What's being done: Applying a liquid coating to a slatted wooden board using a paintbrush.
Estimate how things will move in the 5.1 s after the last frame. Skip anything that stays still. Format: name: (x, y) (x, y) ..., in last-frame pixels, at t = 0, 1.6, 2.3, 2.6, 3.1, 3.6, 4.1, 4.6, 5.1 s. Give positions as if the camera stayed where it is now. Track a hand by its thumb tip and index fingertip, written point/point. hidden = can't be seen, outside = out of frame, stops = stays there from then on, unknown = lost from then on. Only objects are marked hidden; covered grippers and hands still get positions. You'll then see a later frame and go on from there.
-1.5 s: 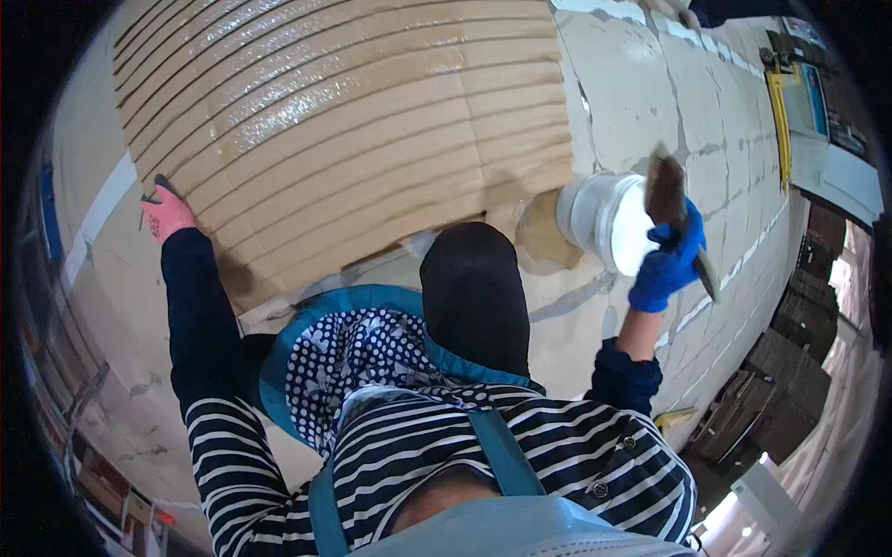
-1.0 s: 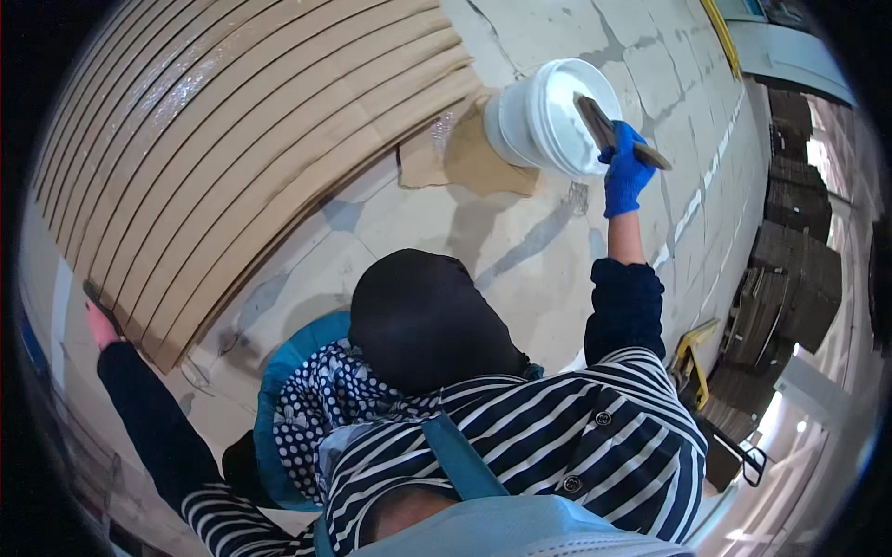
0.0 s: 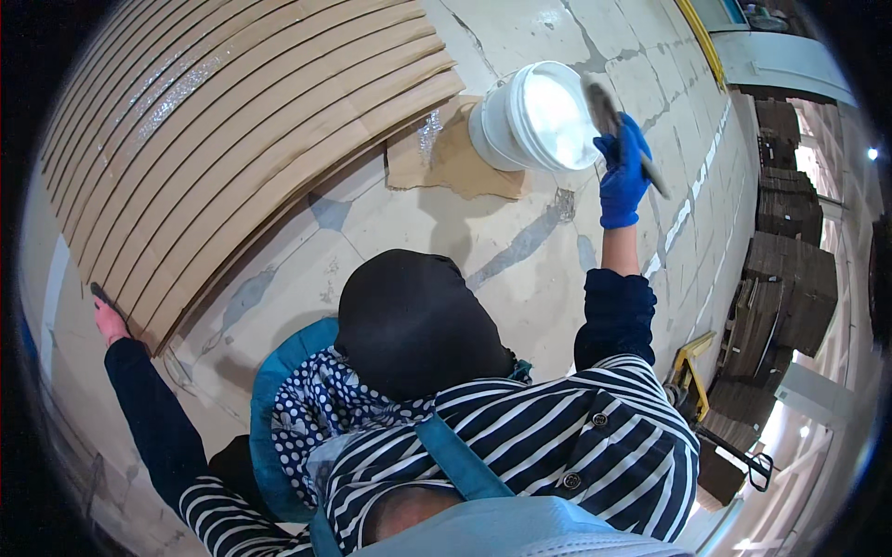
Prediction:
wide wooden-handled paintbrush: (608, 118) (240, 137) (153, 191) (141, 173) (122, 167) (101, 179) (101, 188) (140, 247) (214, 220)
left hand: (98, 294)/(96, 292) (102, 279)/(98, 293) (113, 281)/(104, 282) (104, 280)/(100, 299) (110, 279)/(107, 291) (113, 278)/(109, 291) (102, 285)/(107, 296) stops
right hand: (627, 139)/(626, 123) (236, 110)/(231, 97) (129, 176)/(146, 171) (131, 162)/(146, 160) (113, 162)/(127, 153) (94, 181)/(109, 164) (98, 188)/(111, 173) (154, 256)/(143, 253) (215, 207)/(219, 212)

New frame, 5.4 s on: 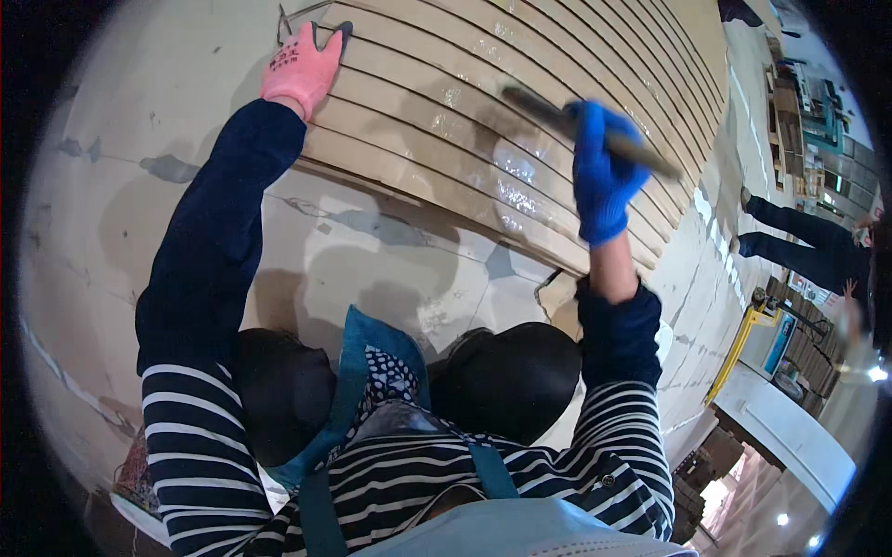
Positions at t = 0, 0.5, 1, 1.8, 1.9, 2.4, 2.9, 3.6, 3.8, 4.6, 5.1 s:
wide wooden-handled paintbrush: (560, 120) (534, 49) (480, 193) (596, 148) (531, 193) (448, 235) (472, 257) (637, 167) (597, 200) (603, 241) (668, 187)
left hand: (340, 33)/(305, 30) (344, 33)/(309, 35) (342, 32)/(310, 28) (325, 33)/(296, 28) (325, 32)/(297, 28) (321, 49)/(326, 28) (303, 55)/(312, 31) (299, 32)/(278, 26) (297, 37)/(274, 26) (285, 33)/(270, 28) (279, 30)/(268, 31)
right hand: (581, 117)/(577, 120) (552, 25)/(559, 34) (499, 193)/(499, 187) (611, 146)/(609, 158) (559, 175)/(562, 192) (468, 242)/(463, 229) (493, 267)/(493, 259) (643, 179)/(644, 176) (619, 192)/(620, 194) (625, 259)/(628, 241) (680, 199)/(676, 185)

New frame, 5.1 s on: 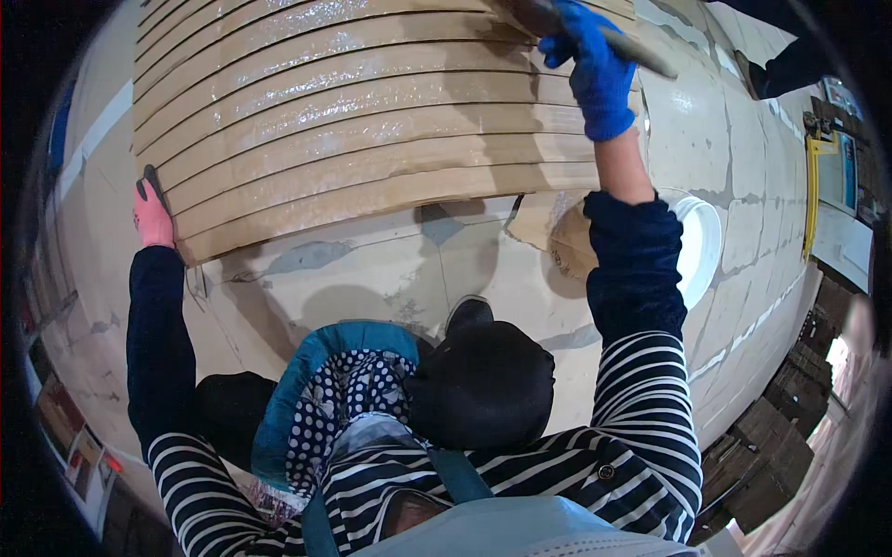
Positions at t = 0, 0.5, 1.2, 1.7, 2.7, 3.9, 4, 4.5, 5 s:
wide wooden-handled paintbrush: (544, 17) (561, 38) (484, 46) (433, 86) (494, 216) (320, 224) (311, 105) (254, 61) (269, 40)
left hand: (147, 178)/(148, 177) (145, 177)/(147, 175) (150, 172)/(146, 170) (155, 170)/(142, 171) (150, 162)/(144, 168) (164, 158)/(154, 160) (164, 157)/(155, 165) stops
right hand: (572, 20)/(554, 7) (566, 17)/(551, 9) (498, 30)/(502, 39) (443, 39)/(455, 51) (524, 203)/(524, 214) (334, 220)/(333, 216) (323, 126)/(326, 121) (260, 71)/(266, 67) (238, 62)/(250, 68)

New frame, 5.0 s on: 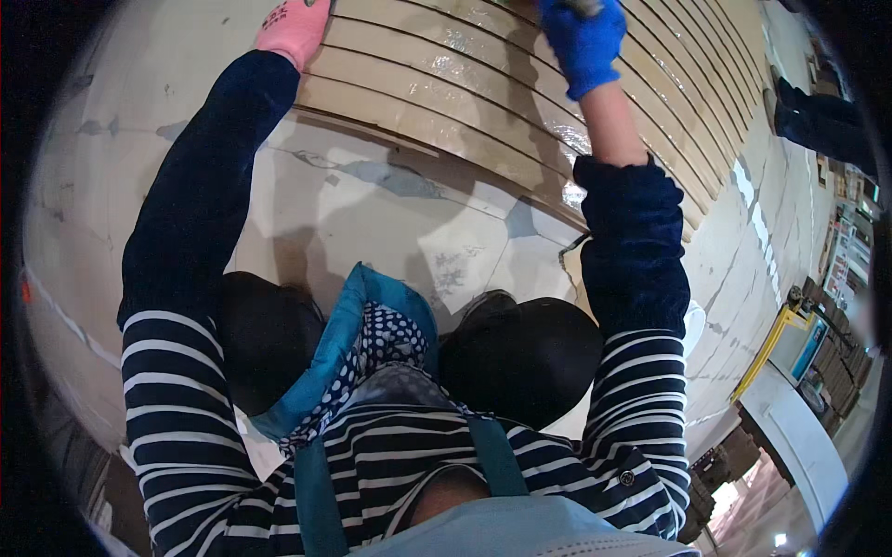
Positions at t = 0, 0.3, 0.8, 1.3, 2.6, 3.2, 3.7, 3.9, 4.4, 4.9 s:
wide wooden-handled paintbrush: (574, 4) (447, 196) (549, 213) (565, 213) hidden (596, 297) (602, 286) stops
slatted board of overlapping brown sheets: (537, 49) (537, 49) (537, 49) (537, 49) (537, 49) (537, 49) (537, 49) (537, 49) (588, 59) (571, 80)
left hand: outside outside (307, 5)/outside (299, 11)/outside outside outside (275, 27)/(262, 52) (278, 28)/(264, 60) (284, 32)/(260, 70) (239, 42)/outside
right hand: outside/(548, 6) (459, 212)/(451, 204) (562, 205)/(564, 205) (567, 218)/(568, 211) (739, 143)/(731, 134) (620, 308)/(613, 301) (587, 322)/(583, 315) (635, 281)/(647, 273) (674, 224)/(666, 243) (719, 263)/(700, 242)

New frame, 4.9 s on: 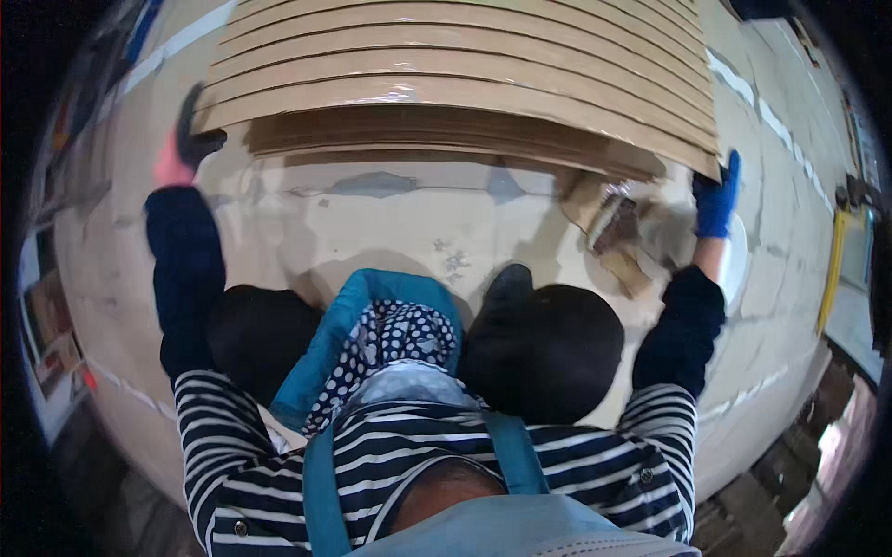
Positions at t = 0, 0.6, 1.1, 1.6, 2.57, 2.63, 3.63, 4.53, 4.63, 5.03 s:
slatted board of overlapping brown sheets: (467, 35) (467, 64) (455, 59) (464, 56) (468, 68) (463, 66) (477, 54) (465, 68) (464, 65) (455, 53)
left hand: (211, 122)/(202, 91) (214, 88)/(215, 110) (221, 101)/(211, 107) (218, 110)/(222, 116) (223, 81)/(220, 98) (227, 80)/(222, 96) (204, 112)/(199, 102) (229, 78)/(229, 90) (231, 77)/(231, 87) (231, 60)/(229, 62)
right hand: (733, 157)/(705, 146) (693, 133)/(686, 144) (697, 141)/(699, 153) (688, 174)/(696, 143) (689, 124)/(681, 138) (688, 123)/(681, 136) (692, 145)/(707, 145) (692, 115)/(685, 133) (694, 116)/(687, 135) (701, 108)/(703, 123)

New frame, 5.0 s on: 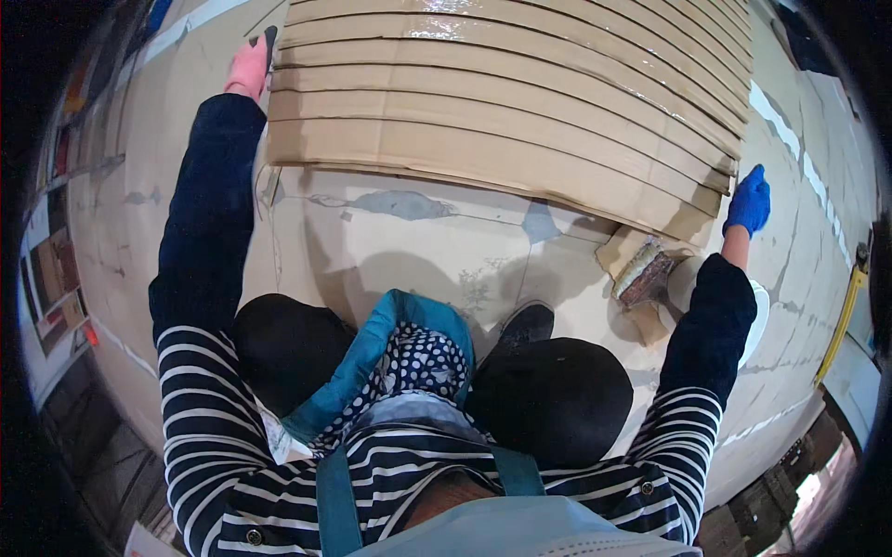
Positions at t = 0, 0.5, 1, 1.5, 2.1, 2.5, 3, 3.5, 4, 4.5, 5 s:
slatted board of overlapping brown sheets: (509, 63) (522, 69) (520, 77) (521, 62) (520, 60) (517, 66) (517, 78) (507, 67) (520, 74) (521, 65) (532, 61)
left hand: (265, 42)/(263, 43) (266, 40)/(260, 52) (268, 54)/(268, 63) (252, 64)/(257, 60) (249, 65)/(259, 73) (247, 76)/(255, 80) (269, 81)/(272, 63) (255, 61)/(253, 70) (284, 62)/(277, 60) (273, 51)/(275, 54) (294, 27)/(283, 47)
right hand: (750, 164)/(748, 177) (745, 147)/(734, 159) (729, 162)/(737, 151) (730, 166)/(723, 183) (734, 178)/(720, 184) (728, 188)/(724, 179) (738, 163)/(720, 173) (724, 159)/(714, 168) (725, 167)/(723, 165) (734, 166)/(727, 172) (732, 147)/(722, 158)

